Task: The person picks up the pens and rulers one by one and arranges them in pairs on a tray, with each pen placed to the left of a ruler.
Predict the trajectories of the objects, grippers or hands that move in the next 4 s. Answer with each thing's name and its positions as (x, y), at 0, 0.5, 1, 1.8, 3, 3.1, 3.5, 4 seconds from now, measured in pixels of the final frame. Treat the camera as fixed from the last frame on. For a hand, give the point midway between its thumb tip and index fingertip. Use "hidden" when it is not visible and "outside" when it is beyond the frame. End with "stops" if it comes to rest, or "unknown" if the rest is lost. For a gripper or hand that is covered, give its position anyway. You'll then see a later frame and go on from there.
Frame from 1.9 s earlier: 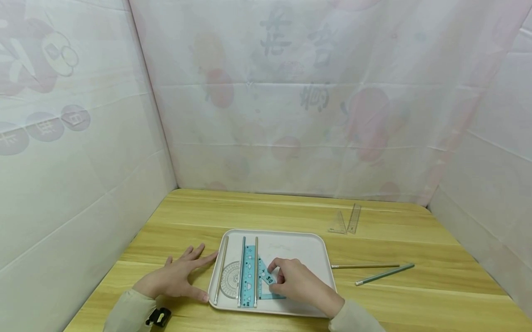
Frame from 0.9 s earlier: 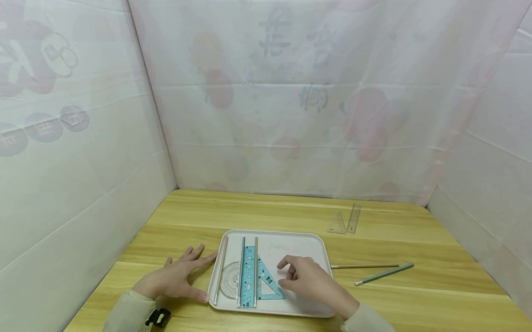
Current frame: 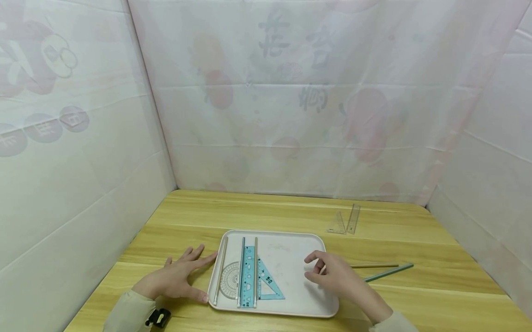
right hand: (313, 273) (329, 272) (342, 270) (372, 266) (385, 269) (386, 270) (389, 274) (396, 275)

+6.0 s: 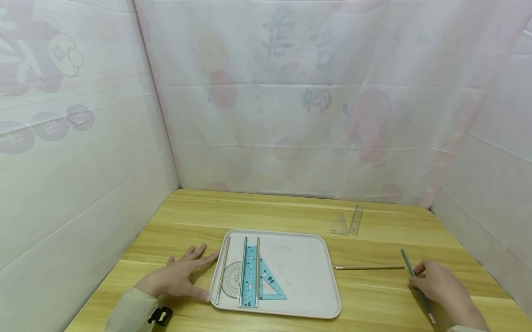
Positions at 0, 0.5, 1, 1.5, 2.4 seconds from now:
teal pencil: (417, 285) (415, 280) (403, 273) (387, 265) hidden
right hand: (424, 286) (421, 280) (408, 269) (392, 259) unknown

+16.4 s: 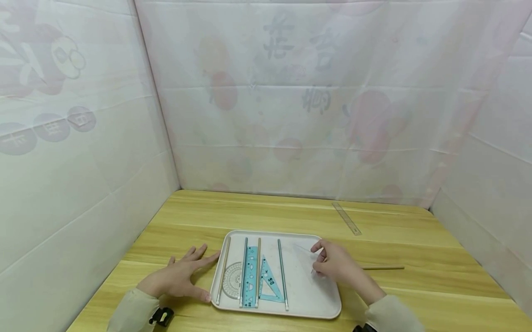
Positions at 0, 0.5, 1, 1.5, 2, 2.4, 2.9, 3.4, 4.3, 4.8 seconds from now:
clear triangle ruler: (309, 261) (304, 265) (303, 268) (300, 270) (297, 272) (295, 276) (293, 280) stops
right hand: (322, 263) (318, 269) (317, 274) (312, 273) (309, 277) (308, 281) (307, 286) (306, 287) (317, 277) (330, 270)

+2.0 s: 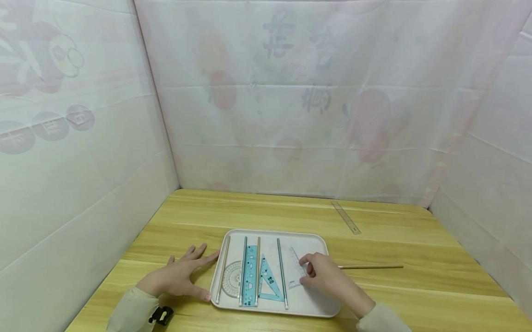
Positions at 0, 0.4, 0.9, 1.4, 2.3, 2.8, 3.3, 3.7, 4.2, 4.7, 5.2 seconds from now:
brown pencil: (369, 267) (369, 267) (369, 267) (369, 267) (369, 267) (369, 267) (369, 267) (369, 267) (375, 269) (379, 271) (380, 270)
right hand: (308, 276) (308, 280) (306, 285) (305, 286) (317, 276) (330, 269) (346, 265) (361, 264) (372, 270) (377, 271) (379, 270)

